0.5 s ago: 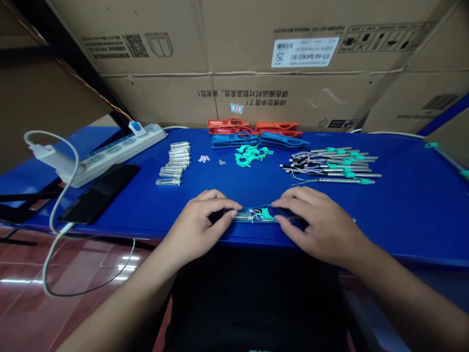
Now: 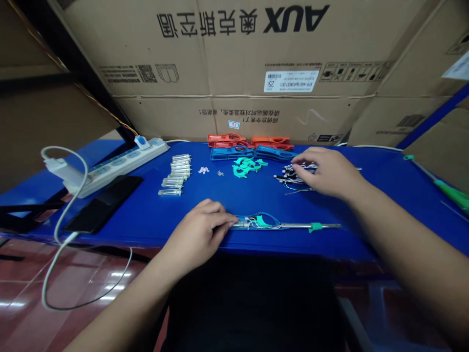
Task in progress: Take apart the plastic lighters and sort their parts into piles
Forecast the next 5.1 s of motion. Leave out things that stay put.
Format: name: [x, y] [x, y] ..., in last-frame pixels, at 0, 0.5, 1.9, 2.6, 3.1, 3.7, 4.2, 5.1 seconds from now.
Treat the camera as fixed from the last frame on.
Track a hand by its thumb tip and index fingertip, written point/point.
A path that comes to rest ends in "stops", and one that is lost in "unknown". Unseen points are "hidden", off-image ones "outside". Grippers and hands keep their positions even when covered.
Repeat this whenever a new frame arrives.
blue lighter shell half: [275, 152] [274, 152] [260, 200] [239, 223] [236, 243] [236, 234] [239, 214] [252, 218]
open blue lighter body with metal tube: [258, 222] [258, 223] [255, 224] [244, 221] [238, 220] [243, 221] [246, 224] [254, 224]
left hand: [232, 223]/[240, 224] [237, 224]/[241, 225] [219, 230]/[229, 227] [227, 232]/[239, 195] [228, 230]/[240, 206] [230, 231]/[239, 219] [237, 228]/[237, 198] [244, 230]/[247, 212]
right hand: [295, 168]/[290, 166] [282, 157]/[283, 157] [277, 185]/[275, 193] [260, 231]/[248, 222] [258, 244]/[227, 229] [253, 245]/[246, 217] [252, 205]/[257, 207] [267, 223]/[260, 212]

